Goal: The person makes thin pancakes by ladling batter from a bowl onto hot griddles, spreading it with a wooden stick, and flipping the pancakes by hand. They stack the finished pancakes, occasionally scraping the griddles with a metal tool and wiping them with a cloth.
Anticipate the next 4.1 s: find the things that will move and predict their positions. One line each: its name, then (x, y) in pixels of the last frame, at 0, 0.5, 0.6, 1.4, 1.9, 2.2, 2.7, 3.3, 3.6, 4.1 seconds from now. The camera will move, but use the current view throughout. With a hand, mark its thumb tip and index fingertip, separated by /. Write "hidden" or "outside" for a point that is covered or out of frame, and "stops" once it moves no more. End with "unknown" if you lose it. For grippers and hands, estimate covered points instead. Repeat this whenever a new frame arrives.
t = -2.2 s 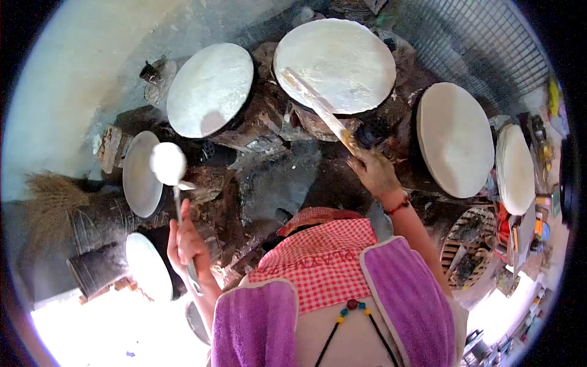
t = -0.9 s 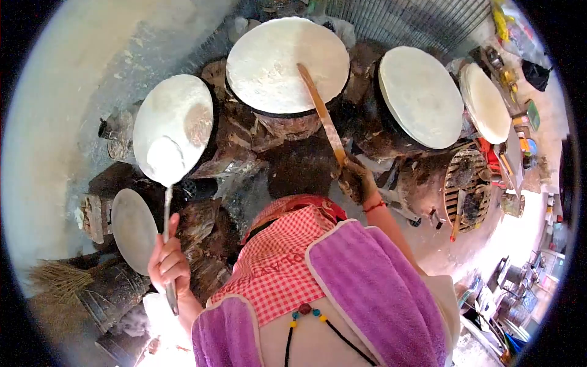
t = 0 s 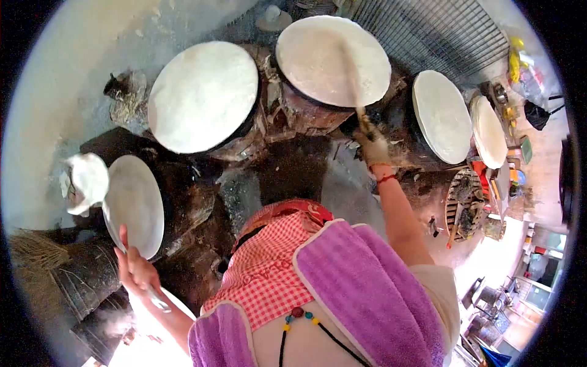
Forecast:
metal ladle: (105, 209) (117, 202) (123, 201) (112, 252) (110, 291) (134, 331) (155, 350) (141, 340) (138, 333) (136, 291)
flat wooden spreading stick: (354, 83) (138, 181) (143, 181) (117, 204) (120, 178) (115, 187) (115, 190) (122, 224) (118, 219) (132, 220)
left hand: (113, 248)/(119, 226) (119, 209)/(126, 199) (125, 205)/(132, 198) (120, 259)/(121, 249) (129, 299)/(128, 289) (151, 328)/(148, 320) (168, 342)/(164, 336) (155, 333)/(150, 327) (152, 329)/(149, 322) (160, 301)/(154, 300)
right hand: (360, 130)/(364, 118) (178, 208)/(172, 195) (183, 209)/(177, 198) (144, 220)/(146, 208) (146, 198)/(148, 187) (137, 192)/(138, 184) (132, 190)/(132, 186) (142, 207)/(141, 203) (132, 195)/(129, 191) (144, 191)/(142, 186)

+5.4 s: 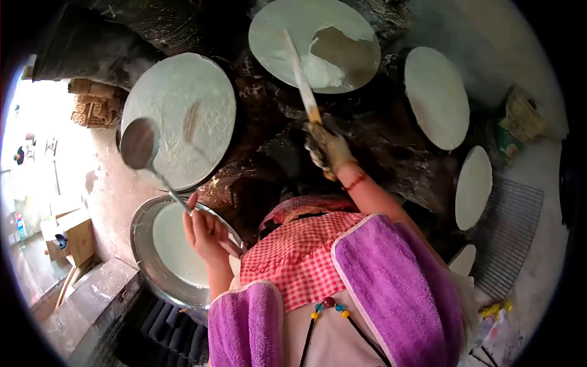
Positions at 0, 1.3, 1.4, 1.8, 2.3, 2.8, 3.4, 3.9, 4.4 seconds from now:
metal ladle: (165, 183) (220, 172) (215, 166) (183, 166) (290, 81) (345, 98) (290, 50) (417, 154) (495, 164)
flat wooden spreading stick: (303, 83) (384, 57) (361, 57) (348, 53) (344, 71) (334, 77) (354, 107) (477, 242) (464, 224)
left hand: (194, 212)/(195, 195) (254, 212)/(253, 190) (246, 201)/(247, 182) (218, 197)/(216, 181) (298, 105)/(298, 98) (348, 94)/(354, 93) (264, 134)/(288, 99) (393, 166)/(411, 173) (486, 188)/(484, 184)
right hand: (314, 126)/(309, 134) (386, 98)/(386, 88) (365, 101)/(362, 90) (355, 93)/(354, 84) (372, 117)/(366, 102) (363, 123)/(354, 118) (366, 156)/(364, 144) (447, 237)/(445, 233) (452, 229)/(451, 228)

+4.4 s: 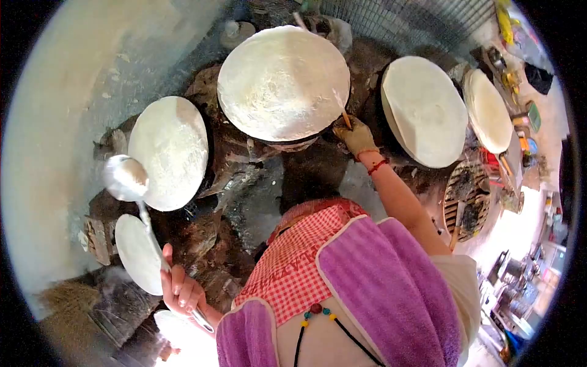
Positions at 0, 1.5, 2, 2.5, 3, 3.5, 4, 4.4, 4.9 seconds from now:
metal ladle: (145, 217) (152, 201) (163, 208) (180, 231) (161, 230) (174, 199) (214, 200) (309, 161) (264, 162)
flat wooden spreading stick: (337, 97) (341, 4) (348, 1) outside outside (256, 117) (312, 143) (382, 87) (485, 64)
thin round pancake: (283, 83) (289, 79) (280, 75) (264, 76) (281, 82) stops
thin round pancake: (426, 111) (426, 111) (426, 111) (426, 111) (426, 111) (426, 111) (426, 111) (432, 113) (461, 94)
left hand: (159, 272)/(167, 246) (150, 237)/(161, 218) (162, 239)/(172, 224) (184, 266)/(193, 248) (166, 261)/(174, 245) (171, 227)/(183, 214) (209, 236)/(227, 218) (289, 248)/(313, 210) (248, 201)/(272, 181)
right hand: (335, 129)/(339, 123) (335, 51)/(344, 39) (324, 36)/(348, 26) (247, 7)/outside (328, 38)/(343, 21) (299, 157)/(288, 138) (362, 186)/(366, 167) (400, 139)/(411, 117) (479, 92)/(486, 80)

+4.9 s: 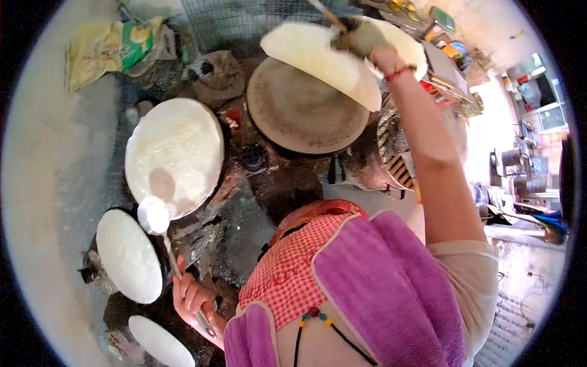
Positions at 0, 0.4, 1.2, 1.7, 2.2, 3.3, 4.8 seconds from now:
metal ladle: (168, 246) (202, 257) (282, 362) outside (338, 353) outside (319, 155)
flat wooden spreading stick: (326, 12) (327, 44) (326, 102) outside outside outside (390, 130)
thin round pancake: (323, 61) (377, 22) (384, 51) stops
left hand: (173, 279)/(181, 256) (204, 296)/(213, 264) (291, 360)/outside outside (345, 351)/(349, 346) outside (332, 216)/(319, 205)
right hand: (334, 46)/(340, 26) (436, 28)/(428, 27) (360, 153)/(354, 137) (339, 366)/(326, 362) outside/(334, 364) outside (403, 172)/(397, 161)

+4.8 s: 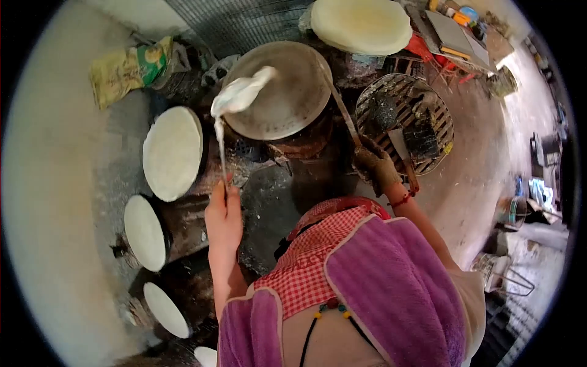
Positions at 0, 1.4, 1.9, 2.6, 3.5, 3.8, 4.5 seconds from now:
metal ladle: (220, 138) (169, 106) (155, 124) (148, 141) (155, 125) (193, 120) (248, 141)
flat wooden spreading stick: (339, 103) (281, 71) (303, 72) (263, 74) (274, 73) (258, 97) (328, 133)
left hand: (232, 190)/(232, 181) (176, 126)/(185, 120) (172, 141)/(178, 132) (168, 153)/(172, 145) (168, 137)/(175, 130) (198, 148)/(193, 141) (239, 180)/(236, 161)
right hand: (362, 149)/(358, 137) (286, 112)/(294, 104) (308, 92)/(308, 88) (301, 96)/(300, 87) (304, 76)/(298, 71) (304, 94)/(300, 88) (343, 189)/(350, 176)

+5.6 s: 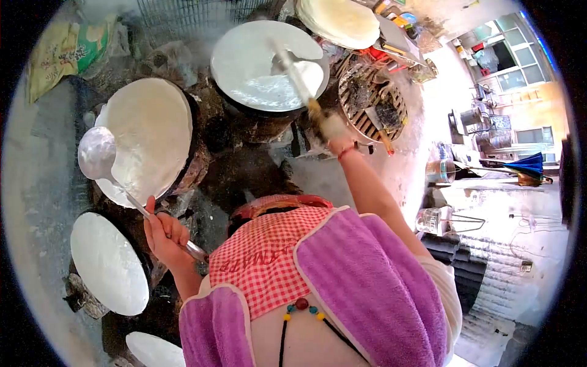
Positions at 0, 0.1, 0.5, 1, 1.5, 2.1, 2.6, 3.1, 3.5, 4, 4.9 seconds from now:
metal ladle: (127, 195) (138, 196) (212, 168) (259, 120) (193, 137) (261, 105) (299, 95) (224, 138) (139, 253) (98, 313) (168, 329)
flat wooden spreading stick: (295, 79) (280, 102) (309, 91) (343, 60) (318, 74) (303, 87) (312, 93) (279, 83) (280, 97) (209, 64) (71, 193)
left hand: (149, 215)/(151, 197) (157, 214)/(158, 198) (241, 184)/(233, 170) (286, 143)/(273, 130) (221, 159)/(219, 148) (271, 115)/(272, 116) (294, 102)/(302, 95) (252, 192)/(248, 150) (144, 286)/(151, 262) (130, 335)/(119, 313) (193, 351)/(183, 333)
right hand: (313, 115)/(321, 121) (312, 135)/(321, 132) (342, 111)/(342, 108) (360, 83)/(351, 76) (325, 100)/(324, 93) (342, 119)/(335, 110) (341, 109)/(329, 104) (323, 116)/(313, 105) (309, 145)/(307, 125) (209, 149)/(208, 141) (92, 148)/(81, 155)

